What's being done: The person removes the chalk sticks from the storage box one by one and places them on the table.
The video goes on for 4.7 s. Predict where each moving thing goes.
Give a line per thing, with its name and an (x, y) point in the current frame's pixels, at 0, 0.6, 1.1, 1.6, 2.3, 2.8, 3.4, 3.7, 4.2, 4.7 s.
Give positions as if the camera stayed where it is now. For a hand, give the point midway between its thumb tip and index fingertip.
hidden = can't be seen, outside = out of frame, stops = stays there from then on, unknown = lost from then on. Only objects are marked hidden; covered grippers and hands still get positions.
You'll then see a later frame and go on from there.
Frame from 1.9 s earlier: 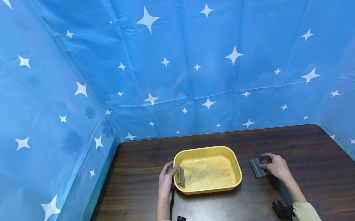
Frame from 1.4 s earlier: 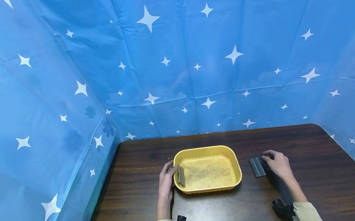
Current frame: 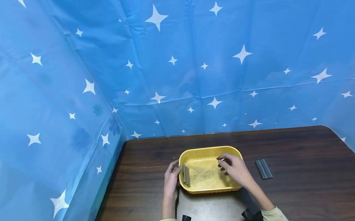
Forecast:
brown chalk stick: (188, 176) (188, 176) (188, 176) (188, 176) (188, 175) (190, 173) (200, 167) (206, 162) (223, 158) (240, 156)
right hand: (211, 156) (197, 162) (191, 164) (183, 167) (182, 166) (184, 165) (192, 159) (198, 154) (215, 149) (231, 147)

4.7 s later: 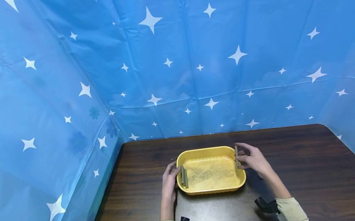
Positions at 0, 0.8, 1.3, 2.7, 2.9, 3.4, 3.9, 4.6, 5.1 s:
brown chalk stick: (237, 156) (259, 157) (268, 161) (268, 166) stops
right hand: (228, 148) (250, 149) (258, 152) (256, 153) (252, 150) (236, 151) (213, 155) (192, 162) (184, 166)

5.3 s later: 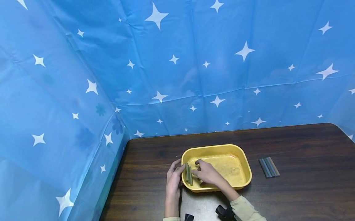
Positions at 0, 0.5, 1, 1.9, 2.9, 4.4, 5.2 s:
olive-yellow chalk stick: (187, 172) (187, 172) (187, 172) (189, 173) (226, 152) (272, 154) (280, 166)
right hand: (188, 164) (186, 165) (186, 167) (187, 164) (217, 142) (261, 144) (268, 157)

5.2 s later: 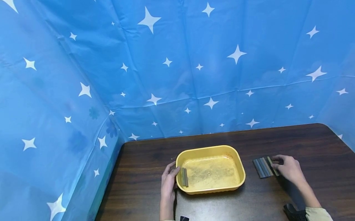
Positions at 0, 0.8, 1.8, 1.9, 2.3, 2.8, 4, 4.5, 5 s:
right hand: (262, 157) (260, 156) (238, 146) (235, 146) (221, 149) (205, 152) (182, 167) unknown

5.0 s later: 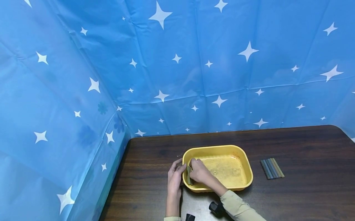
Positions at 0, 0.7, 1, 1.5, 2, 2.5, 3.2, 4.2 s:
grey-brown chalk stick: (189, 174) (189, 175) (189, 174) (193, 171) (209, 161) (229, 155) (251, 154) (276, 159)
right hand: (188, 166) (187, 167) (187, 166) (189, 163) (203, 153) (220, 147) (241, 145) (265, 151)

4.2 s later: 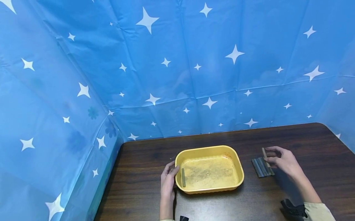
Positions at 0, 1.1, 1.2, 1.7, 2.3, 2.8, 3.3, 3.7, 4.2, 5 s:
grey-brown chalk stick: (266, 157) (272, 166) stops
right hand: (256, 150) (261, 157) (261, 157) (258, 149) (238, 146) (221, 146) (202, 153) (193, 158) (183, 160) (178, 162)

